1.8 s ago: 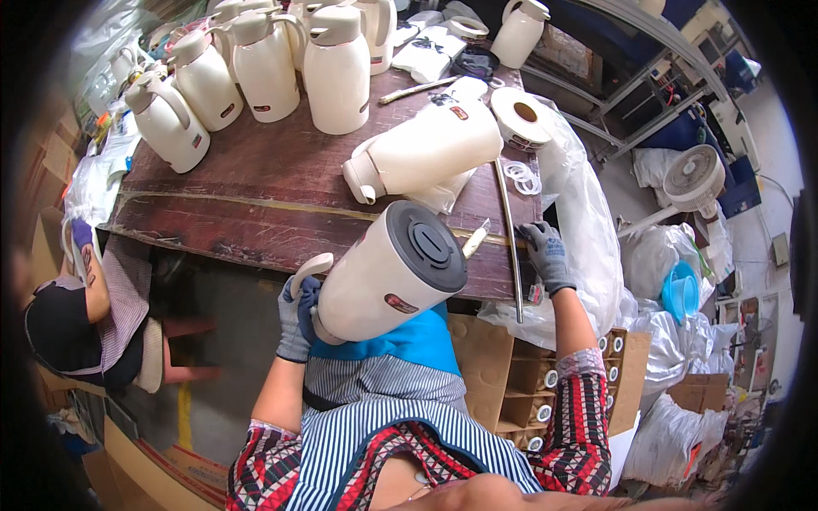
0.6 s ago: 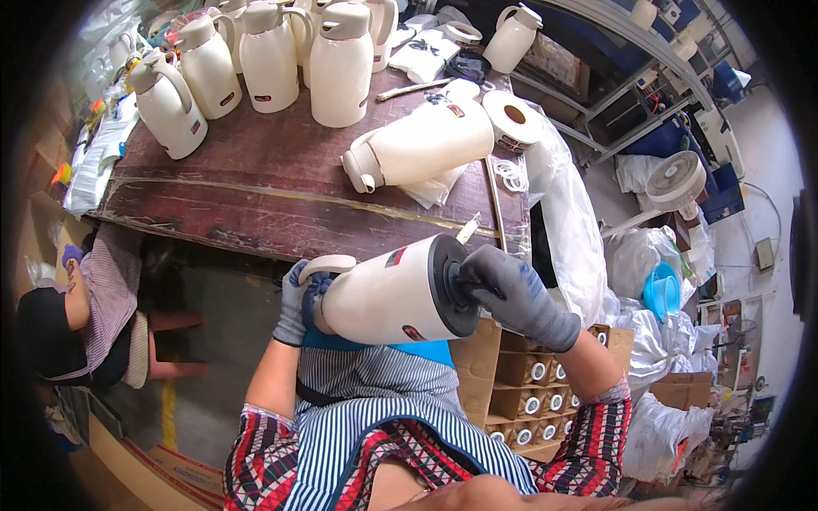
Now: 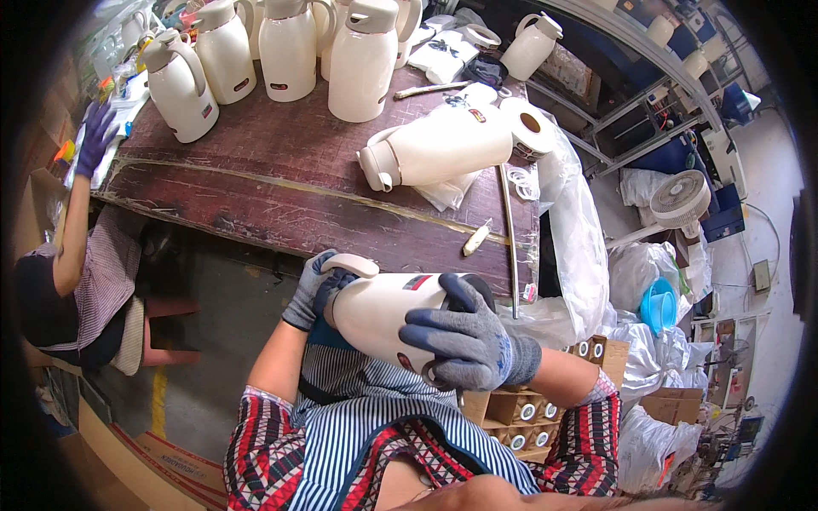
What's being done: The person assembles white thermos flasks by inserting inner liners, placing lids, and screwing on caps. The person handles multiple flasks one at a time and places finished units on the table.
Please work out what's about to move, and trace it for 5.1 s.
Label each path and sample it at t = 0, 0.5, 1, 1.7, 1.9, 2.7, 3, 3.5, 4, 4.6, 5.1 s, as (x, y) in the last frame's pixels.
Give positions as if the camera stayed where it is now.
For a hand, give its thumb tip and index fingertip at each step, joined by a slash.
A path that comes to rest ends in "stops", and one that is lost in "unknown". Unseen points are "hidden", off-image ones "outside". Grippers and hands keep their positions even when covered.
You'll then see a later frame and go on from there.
white thermos flask: (390, 316) (395, 332) (407, 322) (363, 329) (370, 319) (366, 296) (356, 225) (373, 208) (348, 203) (334, 190) (327, 183)
beige thermos lid: hidden hidden hidden (342, 318) hidden hidden hidden (381, 162) (362, 150) (365, 136) (365, 131)
small metal T-shaped key: hidden hidden (505, 327) hidden hidden hidden hidden hidden (438, 236) stops
left hand: (349, 261)/(354, 262) (339, 279)/(338, 280) (330, 287)/(330, 283) (327, 353)/(321, 317) (259, 239)/(265, 238) (279, 263)/(273, 250) (349, 222)/(352, 193) (402, 226)/(359, 191) (423, 263)/(401, 236) (378, 261)/(366, 233) (366, 262)/(363, 238)
right hand: (433, 369)/(439, 363) (469, 345)/(465, 328) (501, 330)/(506, 339) (460, 330)/(447, 333) (462, 345)/(465, 330) (446, 302)/(442, 317) (445, 250)/(444, 238) (396, 185)/(404, 111) (392, 202)/(400, 116) (380, 100)/(377, 102) (397, 178)/(356, 95)

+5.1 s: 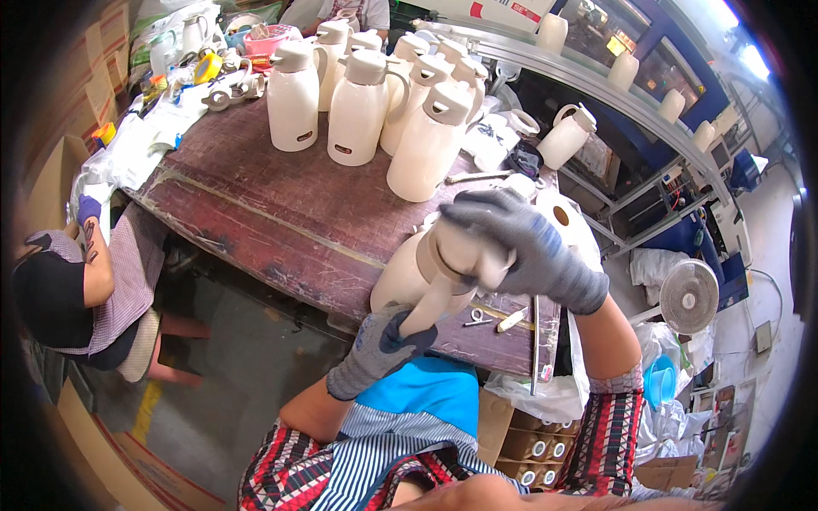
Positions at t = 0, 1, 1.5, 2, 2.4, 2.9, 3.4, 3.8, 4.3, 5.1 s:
white thermos flask: (415, 275) (406, 277) (407, 278) (407, 279) (408, 285) (406, 294) (245, 166) (221, 122) stops
white thermos flask: (533, 256) (533, 256) (533, 256) (533, 256) (533, 256) (533, 256) (533, 256) (507, 255) (402, 383) (450, 379)
beige thermos lid: (470, 245) (453, 244) (450, 244) (448, 244) (448, 248) (438, 264) (226, 105) (217, 76) stops
left hand: (426, 341)/(423, 319) (400, 327)/(403, 308) (398, 323)/(401, 303) (399, 321)/(401, 302) (388, 322)/(397, 297) (423, 337)/(402, 303) (219, 157)/(225, 153) (297, 192)/(299, 186) (378, 307)/(381, 304) (482, 373)/(505, 337)
right hand: (472, 277)/(453, 202) (475, 290)/(440, 220) (452, 271)/(456, 186) (472, 280)/(456, 208) (495, 289)/(449, 267) (431, 306)/(415, 233) (520, 271)/(540, 248) (521, 280)/(527, 268) (524, 468)/(534, 460) (553, 424)/(561, 412)

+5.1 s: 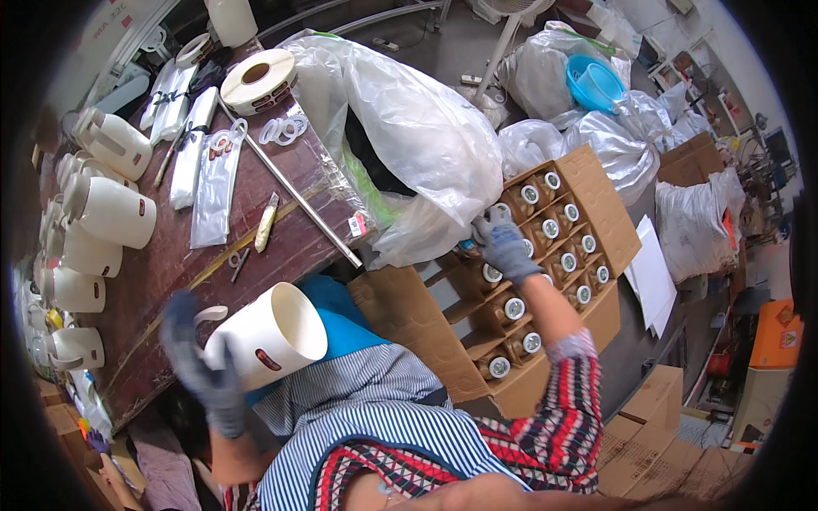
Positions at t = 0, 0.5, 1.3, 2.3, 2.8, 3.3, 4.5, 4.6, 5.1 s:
white thermos flask: (266, 339) (266, 339) (293, 349) (315, 344) (317, 342) (321, 350) (321, 346) (320, 347) (322, 354)
silver glass inner liner: (483, 230) (394, 304) (393, 302) hidden hidden hidden hidden hidden hidden
left hand: (228, 340)/(193, 305) (404, 359)/(336, 258) (218, 341)/(205, 319) (230, 352)/(219, 322) (232, 354)/(221, 322) (241, 363)/(224, 335) stops
right hand: (478, 239)/(475, 219) (499, 332)/(519, 226) (423, 313)/(413, 284) (372, 322)/(363, 307) (369, 333)/(359, 305) (373, 334)/(357, 315) (370, 357)/(349, 322) (370, 361)/(347, 322) (364, 330)/(350, 313)

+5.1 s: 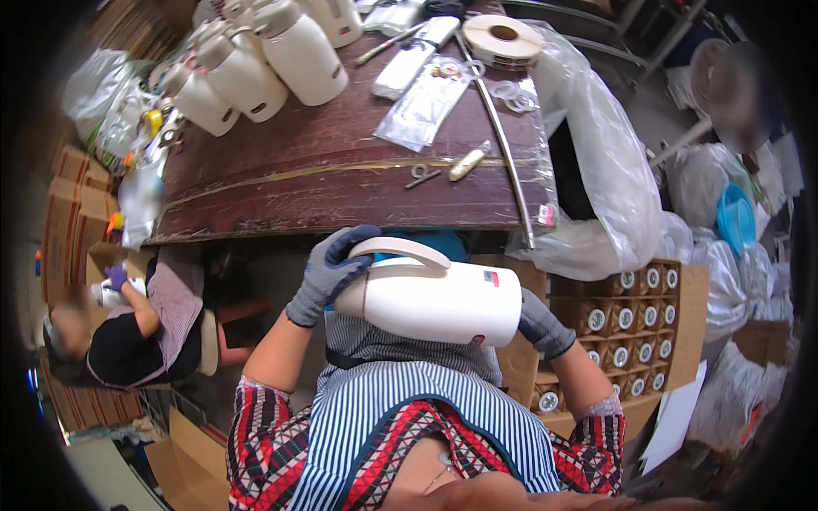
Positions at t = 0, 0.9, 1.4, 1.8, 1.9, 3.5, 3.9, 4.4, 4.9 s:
white thermos flask: (432, 300) (431, 296) (385, 249) (280, 304) (277, 310) (380, 338) (393, 340) (414, 330) (420, 330)
silver glass inner liner: hidden hidden (390, 255) (256, 309) (253, 315) (383, 351) (399, 368) (430, 353) (442, 346)
black round base cap: hidden hidden hidden hidden hidden (427, 197) (386, 220) (371, 226) (388, 228)
left hand: (370, 259)/(372, 230) (375, 262)/(375, 238) (341, 234)/(350, 222) (326, 242)/(332, 233) (324, 248)/(331, 239) (333, 265)/(353, 238) (370, 252)/(375, 228) (374, 251)/(385, 238) (374, 257)/(385, 239)
right hand: (494, 303)/(485, 281) (478, 311)/(484, 276) (431, 291)/(417, 241) (566, 189)/(568, 183) (557, 191)/(563, 185) (429, 188)/(420, 170) (397, 205)/(394, 176) (393, 253)/(363, 227) (399, 253)/(390, 217)

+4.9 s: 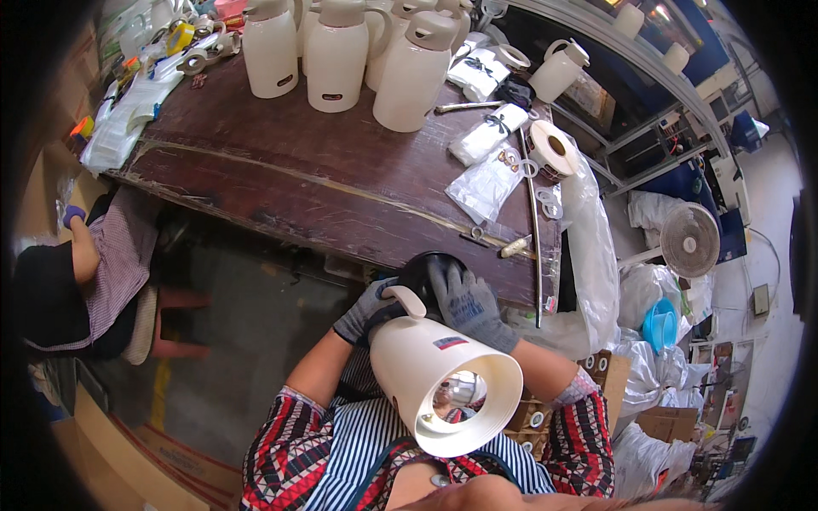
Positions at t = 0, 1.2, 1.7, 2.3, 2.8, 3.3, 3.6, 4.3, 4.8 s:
white thermos flask: (438, 379) (405, 331) (368, 297) (396, 311) (414, 307) (483, 320) (494, 328) (488, 346) (463, 324)
silver glass inner liner: (459, 396) (406, 329) (381, 293) hidden hidden hidden hidden hidden hidden
black round base cap: (432, 281) (427, 238) (423, 229) (481, 317) (510, 316) (543, 324) (545, 337) (543, 343) (542, 348)
left hand: (409, 304)/(415, 288) (339, 298)/(354, 294) (294, 283)/(302, 279) (338, 267)/(347, 258) (329, 268)/(322, 257) (411, 323)/(406, 310) (427, 341)/(426, 331) (429, 344)/(430, 340) (393, 279)/(388, 273)
right hand: (438, 307)/(437, 271) (431, 272)/(423, 249) (406, 252)/(420, 208) (473, 395)/(462, 311) (529, 321)/(528, 270) (521, 325)/(523, 292) (516, 339)/(518, 305) (505, 361)/(514, 320) (556, 357)/(546, 311)

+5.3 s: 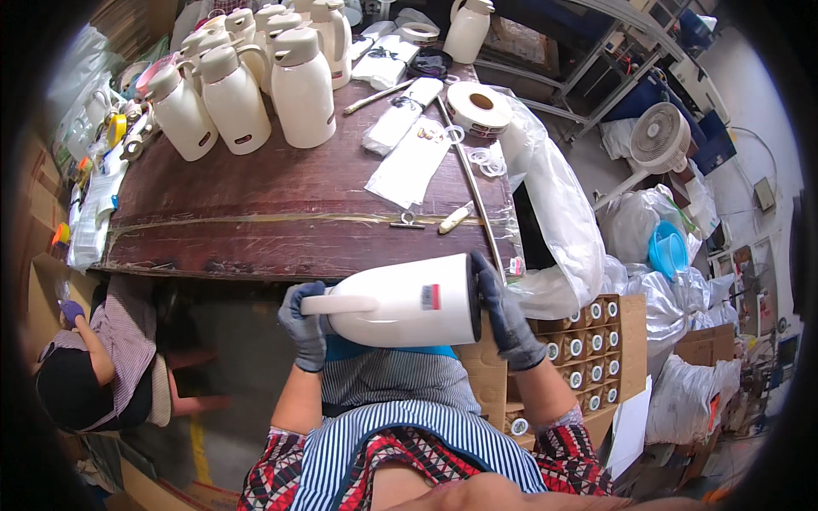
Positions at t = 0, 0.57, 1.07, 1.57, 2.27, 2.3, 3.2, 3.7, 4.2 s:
white thermos flask: (396, 303) (336, 280) (391, 287) (408, 301) (406, 307) (407, 307) (405, 297) (379, 309) (390, 320)
black round base cap: (474, 298) (375, 248) (438, 255) (458, 285) (457, 291) (458, 290) (454, 275) (413, 303) (430, 311)
small metal T-shaped key: (406, 222) (408, 225) (411, 229) (443, 264) (448, 268) (454, 269) (451, 259) (438, 228) (383, 250)
left hand: (315, 293)/(316, 288) (273, 283)/(277, 280) (328, 287)/(334, 276) (347, 295)/(337, 279) (354, 289)/(348, 273) (353, 290)/(347, 274) (434, 337)/(437, 284) (392, 369)/(383, 316) (352, 303)/(324, 269)
right hand: (475, 276)/(474, 254) (435, 269)/(426, 243) (432, 240)/(413, 214) (470, 276)/(448, 261) (482, 291)/(465, 280) (479, 281)/(465, 267) (449, 271)/(451, 259) (443, 224)/(436, 214) (449, 384)/(420, 318)

